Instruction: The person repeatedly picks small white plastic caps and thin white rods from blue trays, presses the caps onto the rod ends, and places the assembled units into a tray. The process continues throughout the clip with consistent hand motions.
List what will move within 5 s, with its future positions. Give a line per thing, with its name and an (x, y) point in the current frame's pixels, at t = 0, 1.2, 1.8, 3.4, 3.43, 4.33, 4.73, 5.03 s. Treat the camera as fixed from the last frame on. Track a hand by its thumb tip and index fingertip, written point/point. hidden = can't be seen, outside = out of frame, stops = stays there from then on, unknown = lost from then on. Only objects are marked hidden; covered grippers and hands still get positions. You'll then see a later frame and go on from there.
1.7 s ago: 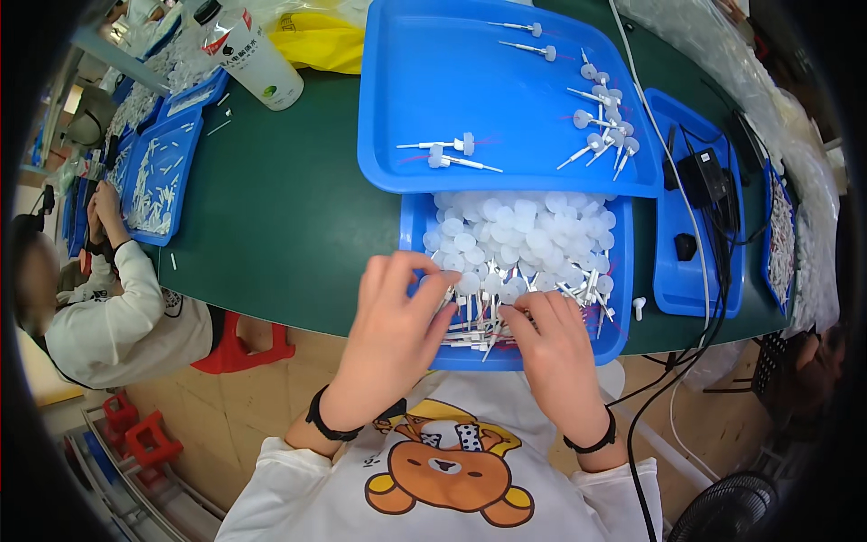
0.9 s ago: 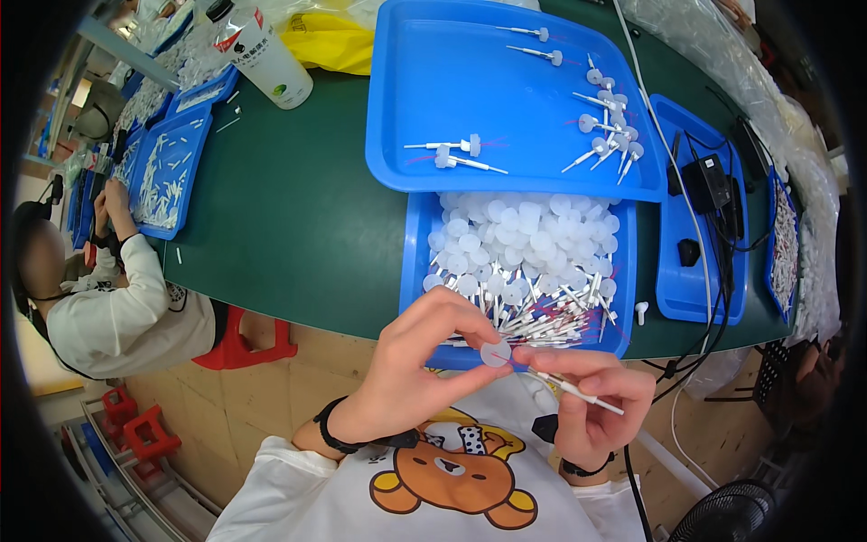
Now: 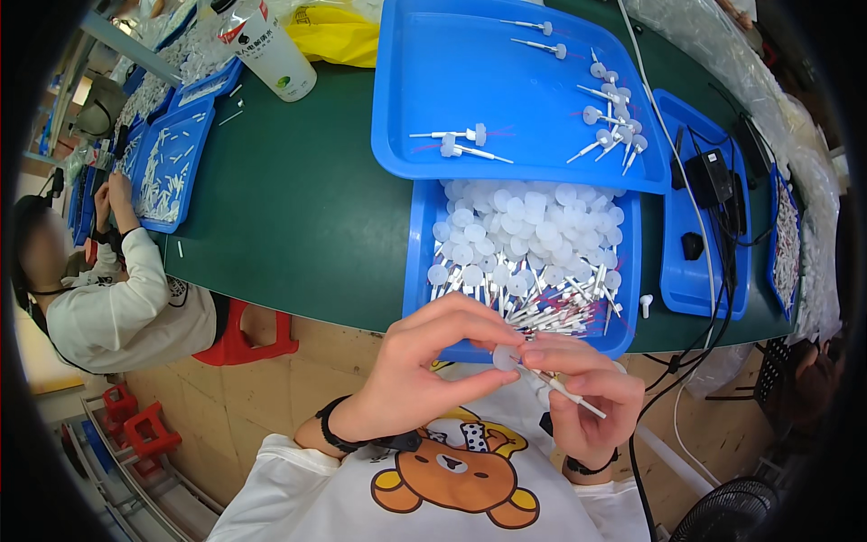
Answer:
translucent white plastic cap: (505, 358) (506, 384) (572, 276) (602, 138) stops
thin white rod with red wires: (566, 394) (540, 389) (603, 290) (613, 163) stops
translucent white plastic cap: hidden hidden hidden (472, 284) (472, 285) hidden hidden (520, 354)
thin white rod with red wires: hidden hidden hidden (611, 314) (609, 315) (592, 324) (595, 324) (611, 320)
left hand: (508, 378)/(515, 340) (498, 396)/(517, 362) (450, 321)/(446, 280) (469, 298)/(475, 277) (469, 298)/(474, 275) (521, 361)/(522, 367) (515, 360)/(512, 368) (510, 353)/(520, 346)
right hand: (531, 394)/(564, 380) (522, 391)/(523, 373) (584, 294)/(583, 274) (616, 314)/(619, 303) (614, 315)/(617, 304) (610, 313)/(598, 300) (566, 334)/(582, 300) (561, 338)/(583, 317)

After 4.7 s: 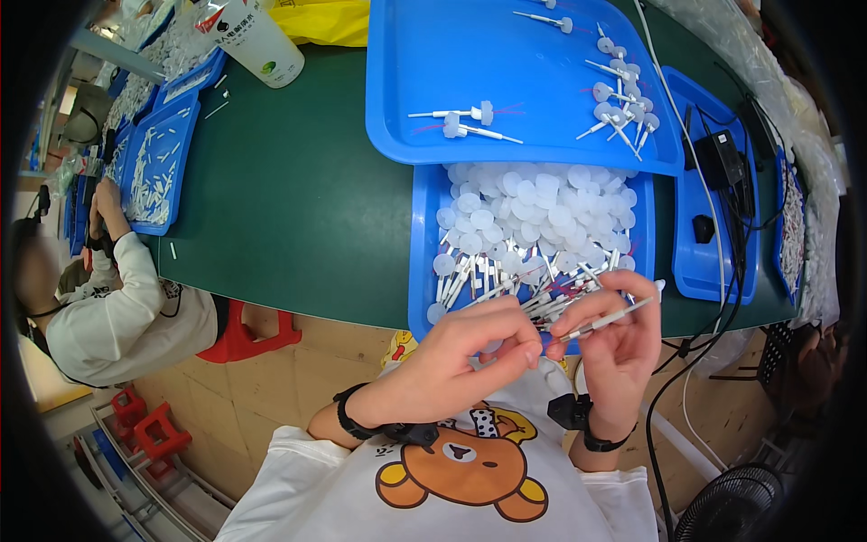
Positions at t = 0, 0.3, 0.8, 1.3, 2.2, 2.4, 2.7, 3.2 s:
translucent white plastic cap: hidden (533, 347) (527, 330) (525, 333) (537, 353) (534, 357) (530, 369) (514, 358)
thin white rod with red wires: (614, 317) (629, 312) (620, 353) (610, 359) (584, 375) (581, 373) (554, 372) (547, 359)
left hand: (529, 355)/(526, 362) (523, 347)/(534, 339) (523, 354)/(518, 297) (525, 357)/(523, 316) (526, 377)/(537, 336) (523, 379)/(535, 341) (520, 380)/(523, 358) (504, 379)/(504, 344)
right hand: (583, 327)/(600, 291) (576, 330)/(600, 309) (557, 340)/(584, 327) (543, 349)/(571, 336) (543, 366)/(557, 356) (540, 372)/(556, 352) (536, 381)/(552, 356) (528, 360)/(529, 347)

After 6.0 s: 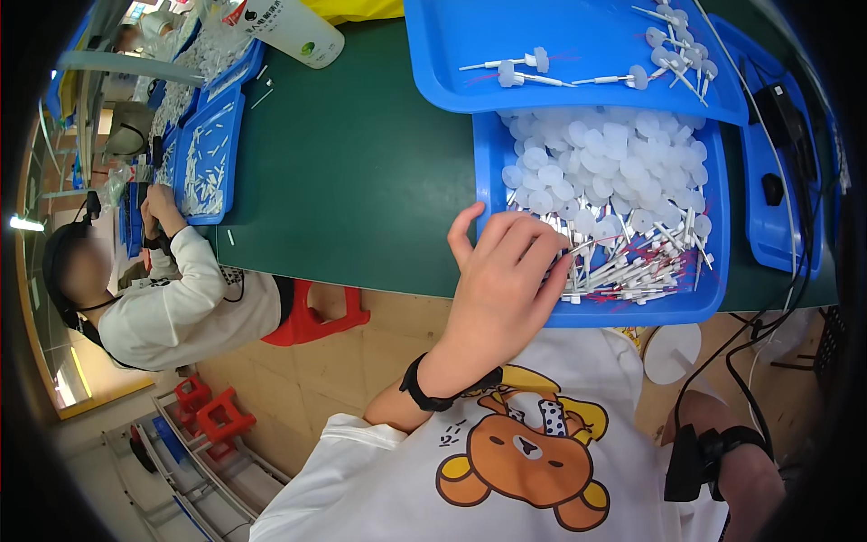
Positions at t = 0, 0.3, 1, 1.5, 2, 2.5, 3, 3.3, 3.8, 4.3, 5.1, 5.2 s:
translucent white plastic cap: hidden hidden hidden (568, 234) (577, 258) (593, 304) (595, 308) (598, 304) (601, 305) (601, 329) (587, 312) (615, 273)
thin white rod with red wires: hidden hidden (634, 327) (708, 304) (719, 314) (716, 363) (708, 365) (695, 366) (692, 347) (630, 336) (630, 328) (653, 284)
left hand: (558, 260)/(561, 251) (560, 263)/(560, 255) (577, 295)/(585, 265) (570, 249)/(574, 216) (574, 279)/(584, 232) (577, 331)/(608, 271) (582, 338)/(614, 283) (584, 333)/(614, 278) (588, 328)/(612, 274) (588, 351)/(609, 310) (574, 334)/(587, 268) (562, 300)/(566, 227)

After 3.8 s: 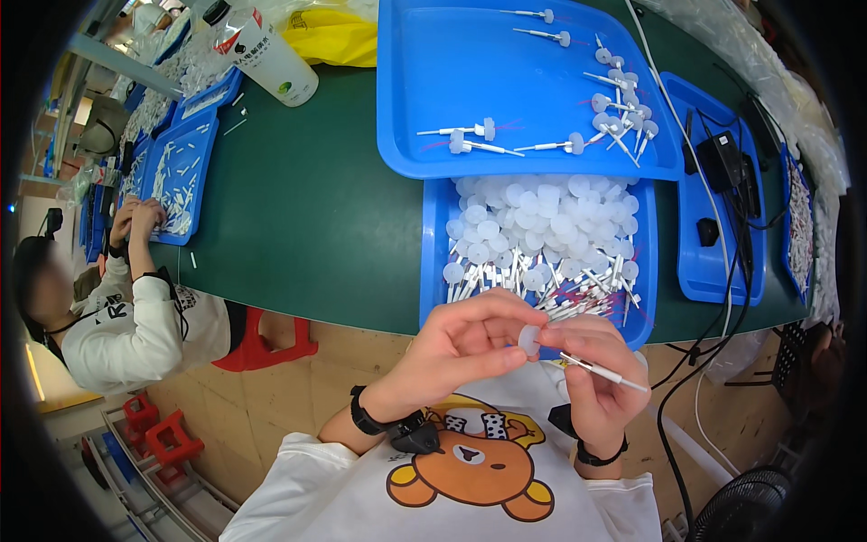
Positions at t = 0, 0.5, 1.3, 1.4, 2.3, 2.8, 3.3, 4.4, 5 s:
translucent white plastic cap: (530, 340) (529, 360) (518, 346) (545, 313) (584, 73) stops
thin white rod with red wires: (606, 373) (553, 365) (555, 359) (576, 324) (599, 90) stops
translucent white plastic cap: hidden hidden hidden hidden (456, 273) (458, 290) (457, 285) (494, 314) (500, 313)
left hand: (518, 360)/(539, 314) (520, 379)/(536, 344) (507, 364)/(517, 309) (496, 336)/(500, 275) (472, 283)/(460, 256) (462, 310)/(452, 272) (456, 308)/(460, 261) (485, 339)/(499, 292) (492, 337)/(502, 295)
right hand: (550, 373)/(557, 352) (539, 374)/(554, 357) (541, 362)/(539, 339) (562, 331)/(560, 306) (512, 321)/(530, 302) (520, 305)/(534, 308) (565, 330)/(575, 326) (579, 341)/(578, 310) (570, 368)/(566, 330)

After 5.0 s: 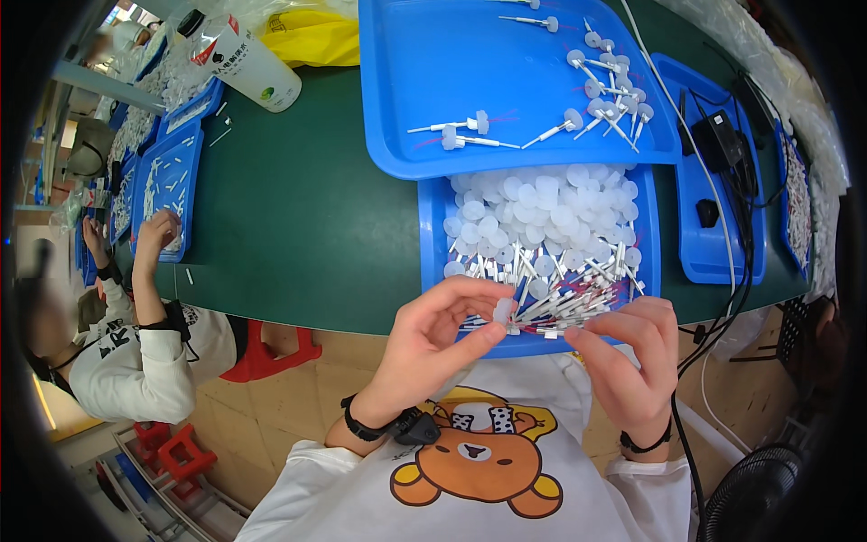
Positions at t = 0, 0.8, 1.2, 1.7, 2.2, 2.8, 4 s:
translucent white plastic cap: (504, 310) (519, 351) (517, 366) (532, 319) (558, 114) stops
thin white rod with red wires: (557, 333) (541, 351) (540, 365) (561, 327) (585, 129) stops
thin white rod with red wires: hidden hidden hidden hidden hidden (530, 296) (639, 324)
left hand: (498, 336)/(505, 292) (515, 374)/(521, 336) (512, 376)/(516, 352) (506, 347)/(507, 291) (470, 304)/(475, 281) (470, 305)/(475, 288) (495, 255)/(493, 225)
right hand: (579, 362)/(573, 325) (550, 368)/(556, 339) (539, 376)/(541, 365) (580, 323)/(570, 318) (548, 300)/(560, 282) (538, 317)/(549, 309) (628, 331)/(634, 312)

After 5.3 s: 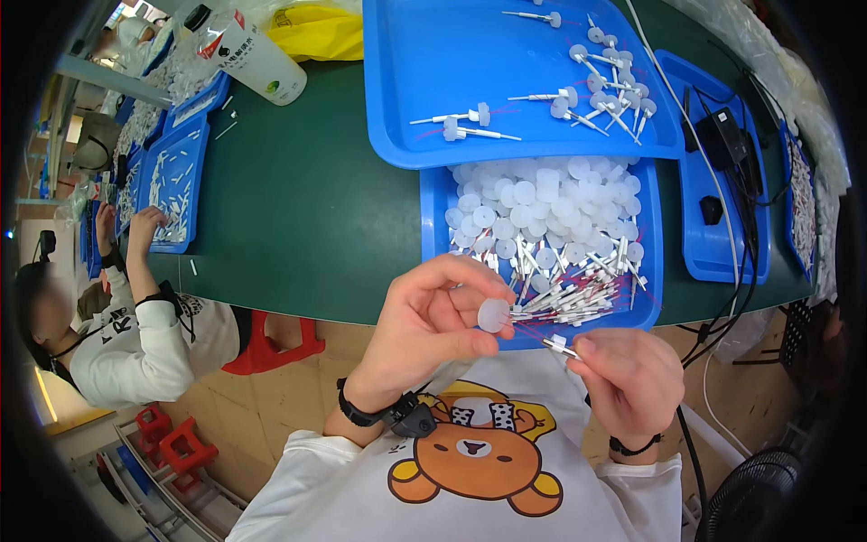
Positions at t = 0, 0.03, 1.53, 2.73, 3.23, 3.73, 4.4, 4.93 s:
translucent white plastic cap: (493, 314) (495, 317) (525, 360) (519, 364) (521, 342) (619, 128) stops
thin white rod with red wires: (564, 348) (565, 348) (551, 363) (542, 371) (551, 351) (648, 137) stops
thin white rod with red wires: hidden hidden hidden hidden hidden hidden (617, 277) (662, 312)
left hand: (490, 354)/(491, 290) (490, 356)/(491, 292) (516, 381)/(526, 346) (510, 387)/(517, 347) (514, 365)/(516, 317) (480, 305)/(477, 271) (529, 302)/(554, 275) (533, 303)/(541, 290)
right hand: (558, 360)/(580, 338) (560, 360)/(582, 337) (556, 378)/(570, 355) (553, 381)/(562, 365) (552, 361)/(543, 357) (629, 184)/(640, 168) (618, 290)/(628, 279) (633, 311)/(645, 296)

